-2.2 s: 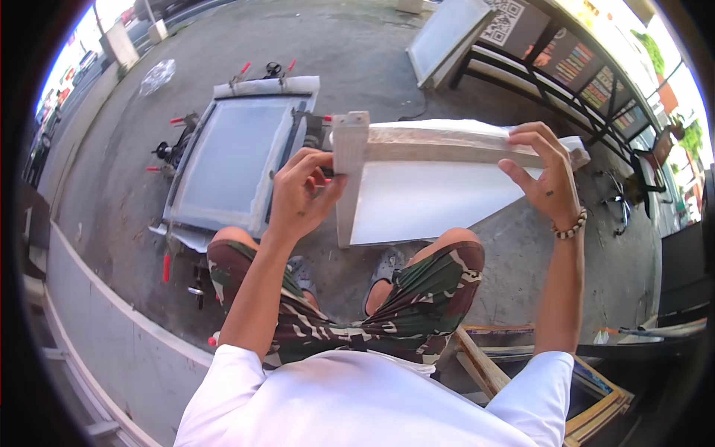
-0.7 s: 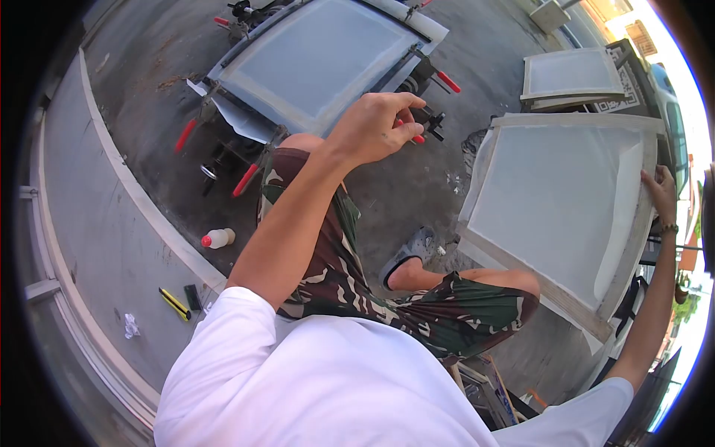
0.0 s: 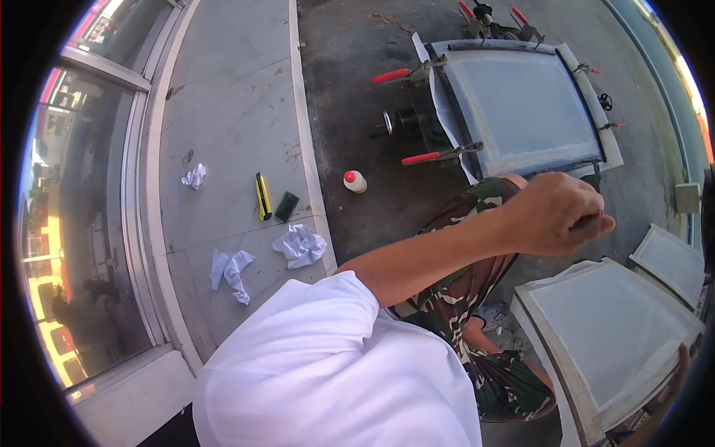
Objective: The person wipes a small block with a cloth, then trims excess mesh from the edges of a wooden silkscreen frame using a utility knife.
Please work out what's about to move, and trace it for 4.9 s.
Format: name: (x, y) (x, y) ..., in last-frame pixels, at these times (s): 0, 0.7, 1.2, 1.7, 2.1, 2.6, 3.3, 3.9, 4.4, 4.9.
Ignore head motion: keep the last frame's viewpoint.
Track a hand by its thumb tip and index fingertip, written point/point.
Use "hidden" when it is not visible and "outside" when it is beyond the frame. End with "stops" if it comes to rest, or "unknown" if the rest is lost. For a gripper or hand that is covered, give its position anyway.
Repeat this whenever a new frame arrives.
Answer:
wooden silkscreen frame with white mesh: (603, 335) (594, 337) (615, 345) (602, 345) (610, 333) (627, 323) (628, 331) (635, 318) stops
yellow utility knife: (263, 196) (258, 186) (488, 104) (651, 287) (666, 271) (673, 277) (679, 269) hidden hidden hidden
strip of white mesh: hidden hidden (605, 341) (579, 355) (582, 347) (599, 341) (608, 335) (621, 323) (617, 330) (612, 331)
left hand: (604, 229)/(579, 222) (264, 190)/(256, 183) (479, 78)/(469, 61) (662, 282)/(675, 269) (652, 264)/(661, 244) (656, 271)/(665, 251) (669, 252)/(662, 251) (696, 288)/(695, 276) unknown

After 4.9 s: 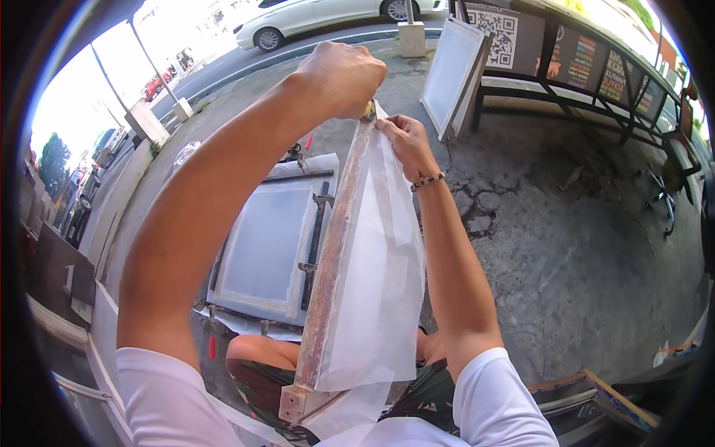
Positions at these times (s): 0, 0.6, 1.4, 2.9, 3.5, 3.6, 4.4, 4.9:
yellow utility knife: (368, 111) (352, 159) (323, 218) (256, 195) (264, 254) (258, 259) (248, 304) (219, 338)
strip of white mesh: (382, 268) (388, 269) (405, 248) (478, 229) (473, 265) (471, 263) (421, 278) (329, 372)
left hand: (348, 101)/(354, 92) (322, 149)/(331, 146) (279, 218)/(298, 206) (225, 221)/(239, 173) (289, 248)/(279, 254) (281, 257)/(272, 261) (285, 327)/(274, 319) (250, 351)/(255, 338)
right hand: (377, 120)/(374, 126) (397, 114)/(393, 122) (425, 105)/(421, 114) (518, 114)/(512, 121) (485, 206)/(483, 208) (475, 201)/(475, 208) (404, 206)/(411, 209) outside/(325, 383)

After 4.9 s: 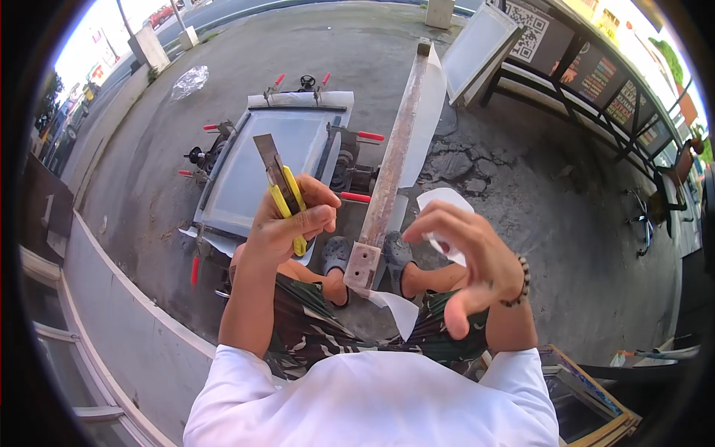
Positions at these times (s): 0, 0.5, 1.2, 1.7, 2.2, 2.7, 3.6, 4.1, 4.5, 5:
wooden silkscreen frame with white mesh: (393, 173) (390, 206) (385, 207) (389, 203) (400, 158) (400, 158) (400, 165) (390, 189) (392, 188) (414, 178)
yellow utility knife: (285, 199) (289, 228) (301, 265) (312, 272) (296, 231) (295, 219) (314, 228) (295, 222) (288, 215) (253, 216)
strip of white mesh: (445, 212) (412, 309) (388, 297) (390, 295) (452, 176) (439, 135) (439, 158) (434, 169) (429, 154) (475, 145)
left hand: (325, 213)/(330, 200) (323, 239)/(327, 227) (354, 289)/(337, 268) (363, 296)/(345, 267) (315, 258)/(332, 228) (312, 240)/(328, 221) (334, 240)/(353, 228) (323, 215)/(318, 228) (312, 207)/(305, 220) (272, 200)/(268, 215)
right hand: (448, 339)/(421, 238) (395, 287)/(399, 280) (356, 293)/(378, 277) (370, 302)/(387, 280) (459, 41)/(446, 58) (449, 44)/(425, 66) (432, 71)/(424, 88) (433, 97)/(430, 109) (421, 72)/(412, 95) (490, 59)/(482, 65)

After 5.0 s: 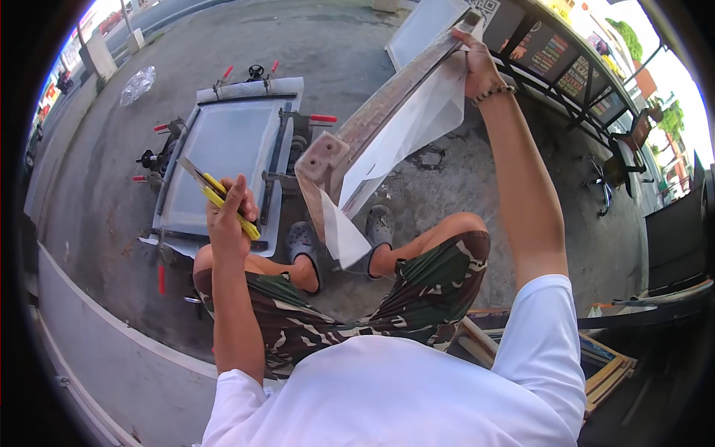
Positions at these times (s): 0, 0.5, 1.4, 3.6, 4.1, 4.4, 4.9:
wooden silkscreen frame with white mesh: (385, 140) (436, 100) (476, 125) (486, 94) (391, 102) (397, 108) (391, 125)
yellow utility knife: (220, 198) (230, 195) (337, 158) outside (338, 42) (361, 39) (353, 125)
strip of white mesh: (436, 112) (490, 98) hidden (501, 230) (423, 211) (420, 205) (416, 225)
left hand: (240, 178)/(235, 196) (250, 177)/(245, 197) (337, 130)/(354, 145) outside (371, 40)/(357, 40) (393, 27)/(383, 36) (397, 142)/(381, 125)
right hand: (449, 31)/(441, 37) (520, 14)/(513, 18) (610, 105)/(602, 89) (580, 199)/(580, 175) (448, 132)/(457, 122) (428, 124)/(442, 107) (390, 153)/(408, 118)

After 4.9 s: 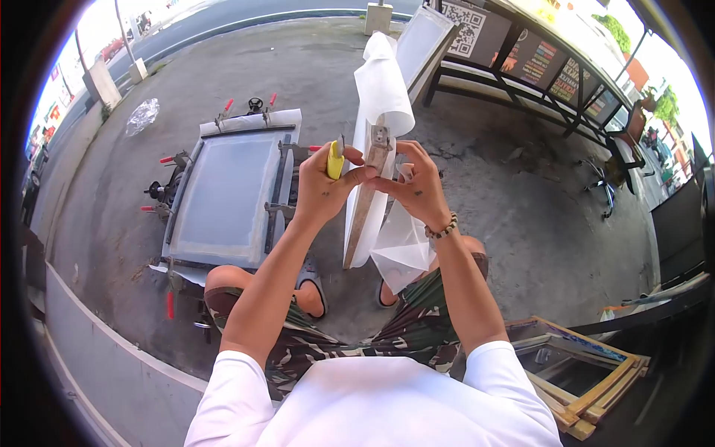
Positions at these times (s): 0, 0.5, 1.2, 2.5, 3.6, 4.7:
wooden silkscreen frame with white mesh: (371, 156) (365, 168) (373, 133) (373, 133) (371, 156) (368, 166)
yellow utility knife: (335, 160) (324, 174) (343, 186) hidden (371, 198) (357, 250)
strip of white mesh: (402, 248) (398, 261) (410, 238) (408, 230) (405, 227) (401, 227)
left hand: (377, 173)/(362, 158) (356, 184)/(344, 174) (347, 204)/(345, 156) (358, 210)/(359, 168) (356, 238)/(350, 221) (354, 271)/(347, 260)
right hand: (373, 183)/(388, 148) (375, 182)/(390, 139) (377, 160)/(384, 151) (385, 159)/(389, 154) (378, 153)/(375, 135) (389, 154)/(381, 135)

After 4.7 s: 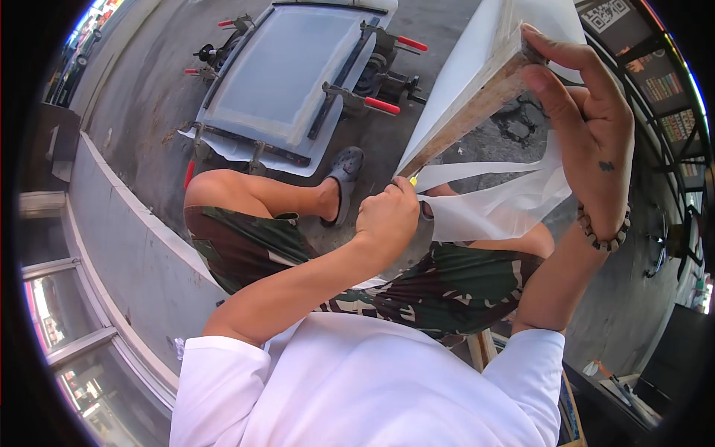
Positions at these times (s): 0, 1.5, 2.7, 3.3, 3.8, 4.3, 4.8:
wooden silkscreen frame with white mesh: (486, 78) (468, 92) (469, 51) (468, 42) (481, 37) (503, 25) (500, 45)
yellow utility knife: (412, 181) (401, 185) (393, 189) (388, 193) (371, 211) (334, 44) outside
strip of white mesh: (497, 207) (495, 198) (475, 146) (482, 161) (491, 150) (561, 158) (518, 138)
left hand: (397, 206)/(395, 189) (401, 193)/(392, 193) (393, 193)/(385, 195) (389, 199)/(382, 198) (370, 222)/(364, 215) (352, 77)/(337, 71) (523, 68)/(486, 25)
right hand: (532, 79)/(527, 41) (529, 110)/(547, 62) (523, 130)/(550, 48) (534, 153)/(557, 57) (527, 151)/(560, 45) (629, 56)/(627, 55) outside/(520, 13)

